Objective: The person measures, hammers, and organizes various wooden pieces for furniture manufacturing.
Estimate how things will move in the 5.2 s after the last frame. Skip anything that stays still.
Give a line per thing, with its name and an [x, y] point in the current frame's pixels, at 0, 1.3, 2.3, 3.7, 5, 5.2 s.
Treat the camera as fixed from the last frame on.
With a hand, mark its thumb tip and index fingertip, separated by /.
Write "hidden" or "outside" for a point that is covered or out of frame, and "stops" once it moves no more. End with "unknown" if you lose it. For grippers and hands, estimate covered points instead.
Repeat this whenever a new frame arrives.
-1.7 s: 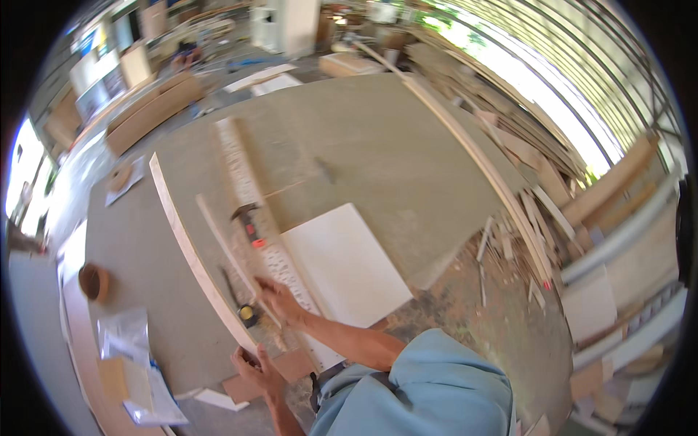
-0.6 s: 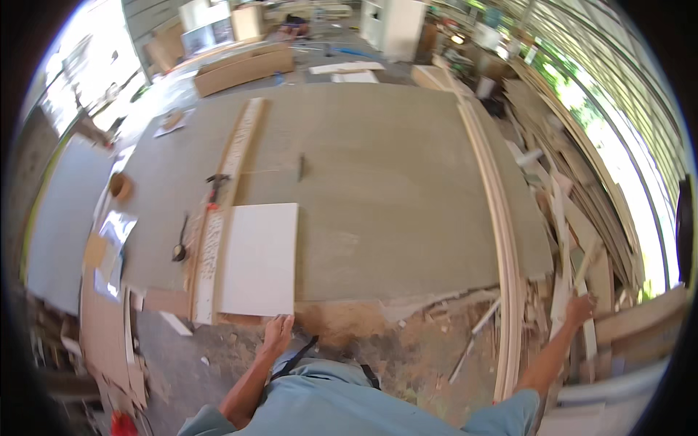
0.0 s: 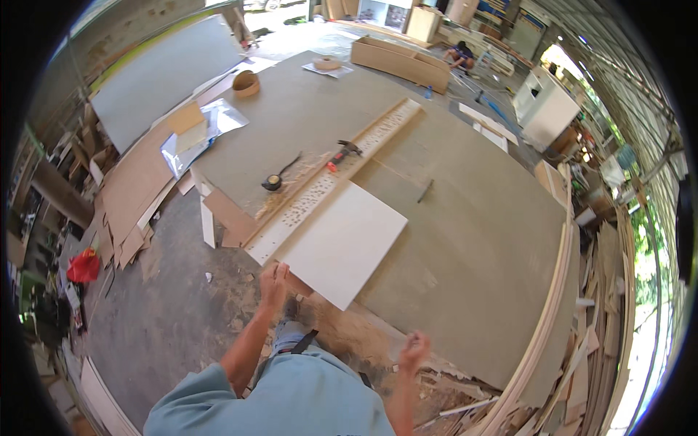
claw hammer with red and black handle: [342, 155] [338, 156] [377, 242] [377, 242] [429, 293] [325, 250]
black and yellow tape measure: [273, 182] [215, 254] [251, 273] [242, 264] hidden hidden
white rectangular panel: [342, 244] [356, 252] [355, 249] [423, 273] stops
long T-shaped wooden saw fence: [336, 174] [336, 174] [338, 173] [324, 158] [327, 166] [325, 168]
left hand: [283, 266]/[286, 271] [229, 250]/[226, 256] [255, 251]/[260, 258] [254, 269]/[250, 253] [254, 266]/[256, 262] [256, 280]/[256, 277]
right hand: [412, 336]/[415, 334] [356, 194]/[363, 195] [311, 297]/[336, 270] [256, 243]/[272, 249] [438, 302]/[428, 301] [347, 274]/[334, 273]

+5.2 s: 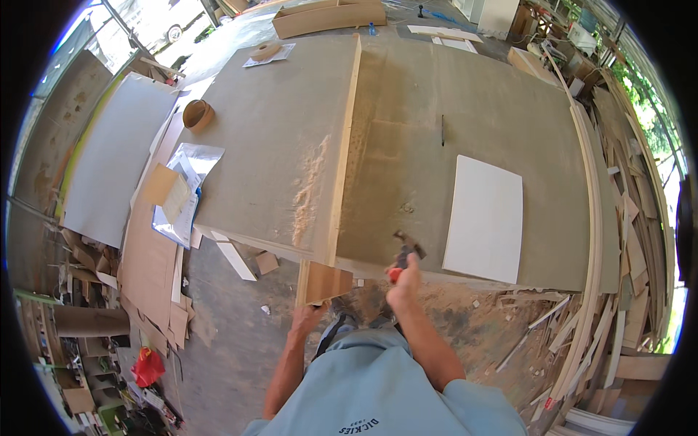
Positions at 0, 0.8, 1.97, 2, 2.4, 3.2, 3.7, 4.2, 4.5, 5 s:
claw hammer with red and black handle: [404, 255] [343, 226] [327, 241] [326, 240] [360, 200] [345, 187] [340, 181] [381, 160] [354, 141] [339, 136]
long T-shaped wooden saw fence: [339, 158] [336, 162] [328, 160] [327, 159] [326, 177] [322, 186] [318, 184] [320, 198] [314, 188] [308, 188]
left hand: [327, 303]/[325, 299] [326, 306]/[325, 298] [313, 300]/[311, 294] [313, 300]/[311, 293] [294, 335]/[294, 328] [273, 364]/[275, 358] [268, 362]/[270, 357] [268, 372]/[270, 367] [266, 377]/[268, 370] [265, 382]/[265, 375]
right hand: [413, 253]/[400, 258] [360, 226]/[350, 232] [341, 235]/[332, 244] [336, 235]/[329, 245] [373, 198]/[362, 203] [353, 181]/[343, 190] [346, 179]/[337, 188] [393, 158]/[382, 162] [364, 136]/[357, 146] [346, 132]/[342, 142]

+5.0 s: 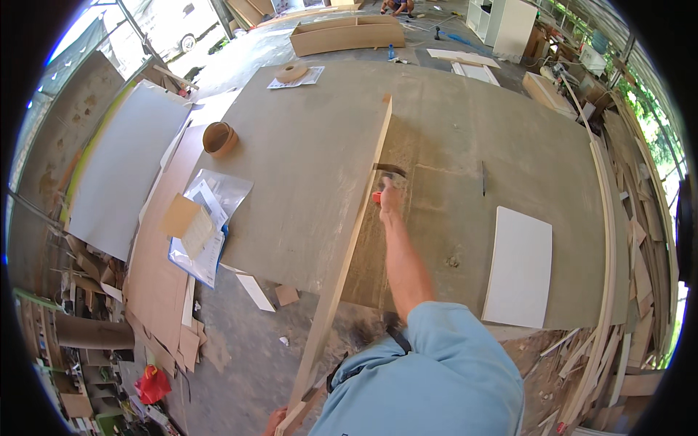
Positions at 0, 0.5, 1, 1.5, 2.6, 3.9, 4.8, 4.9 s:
claw hammer with red and black handle: [384, 182] [358, 237] [342, 201] [301, 187] [330, 238] stops
black and yellow tape measure: hidden hidden hidden hidden [209, 272] [209, 305] [244, 319] [241, 319]
long T-shaped wooden saw fence: [349, 234] [327, 229] [314, 210] [293, 212] [310, 203] [279, 190] [286, 186] [280, 171]
left hand: [294, 421]/[294, 413] [265, 396]/[255, 381] [270, 369]/[255, 351] [276, 340]/[252, 327] [203, 259]/[206, 266] [201, 293]/[202, 292] [238, 304]/[239, 302] [230, 304]/[233, 303]
right hand: [388, 175]/[383, 185] [355, 240]/[353, 251] [336, 206]/[341, 216] [300, 189]/[308, 199] [308, 342]/[296, 322] [280, 310]/[274, 301] [277, 293]/[276, 276] [300, 262]/[307, 244]

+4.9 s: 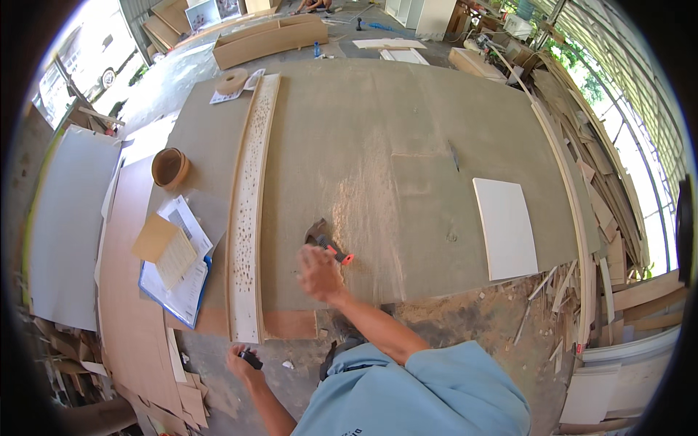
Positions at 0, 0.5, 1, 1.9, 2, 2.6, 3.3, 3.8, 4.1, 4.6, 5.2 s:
claw hammer with red and black handle: [326, 243] [344, 251] [375, 254] stops
black and yellow tape measure: [251, 359] [337, 299] [425, 256] [485, 176] [490, 171] [487, 170] stops
long T-shaped wooden saw fence: [246, 202] [246, 202] [246, 202] [246, 202] [246, 202] [232, 166] [221, 166] [219, 169] stops
left hand: [234, 347]/[236, 344] [332, 279]/[328, 284] [440, 256]/[404, 236] [306, 172]/[308, 171] [271, 175]/[272, 174] [238, 175]/[239, 173] [223, 178]/[224, 175] [227, 274]/[209, 277] [223, 285]/[215, 301] [232, 276]/[223, 298] [233, 278]/[223, 301]
right hand: [298, 278]/[299, 257] [349, 266]/[346, 249] [424, 271]/[413, 245] [481, 178]/[482, 170] [486, 172]/[485, 166] [484, 171]/[482, 168] stops

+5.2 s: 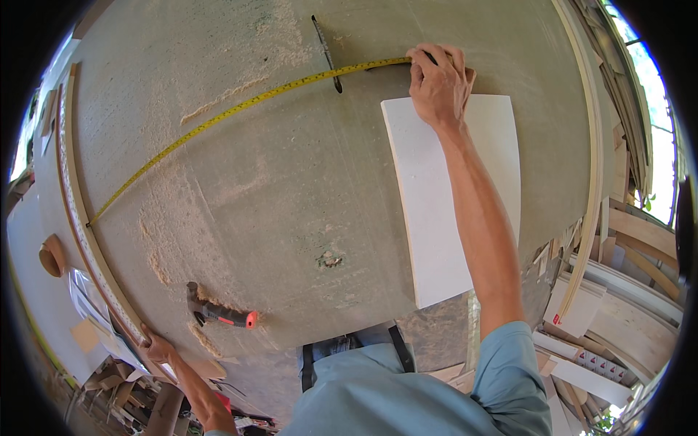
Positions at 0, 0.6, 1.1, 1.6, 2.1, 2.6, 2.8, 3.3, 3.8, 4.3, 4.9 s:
left hand: [144, 324]/[152, 342] [144, 324]/[152, 342] [144, 323]/[152, 342] [144, 323]/[153, 342] [144, 322]/[152, 340] [144, 321]/[151, 339] [143, 322]/[150, 340] [143, 320]/[143, 333] [145, 318]/[142, 328] [147, 314]/[135, 314] [143, 317]/[134, 314]

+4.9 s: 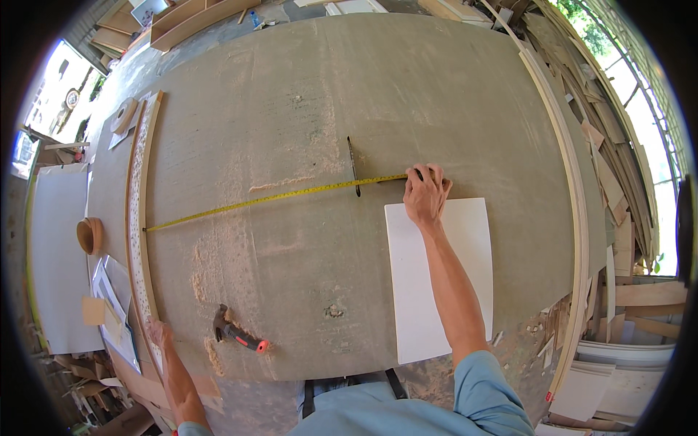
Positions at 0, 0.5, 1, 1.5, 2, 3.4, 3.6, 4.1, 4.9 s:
black and yellow tape measure: [418, 174] [418, 175] [426, 176] [443, 192] [357, 336] [321, 257] [398, 196] [420, 175] [417, 173]
long T-shaped wooden saw fence: [136, 230] [137, 229] [147, 223] [146, 251] [156, 264] [135, 232] [135, 232] [138, 218] [136, 224]
left hand: [157, 325]/[150, 319] [159, 324]/[151, 318] [164, 317]/[159, 312] [163, 327]/[152, 323] [180, 376]/[180, 374] [192, 271]/[198, 264] [159, 239]/[162, 235] [146, 225]/[147, 220] [143, 241]/[136, 228]
right hand: [412, 181]/[410, 173] [413, 180]/[411, 173] [420, 181]/[419, 175] [438, 193]/[434, 186] [351, 335]/[354, 330] [312, 264]/[311, 256] [390, 202]/[389, 194] [414, 177]/[410, 173] [411, 176]/[406, 172]

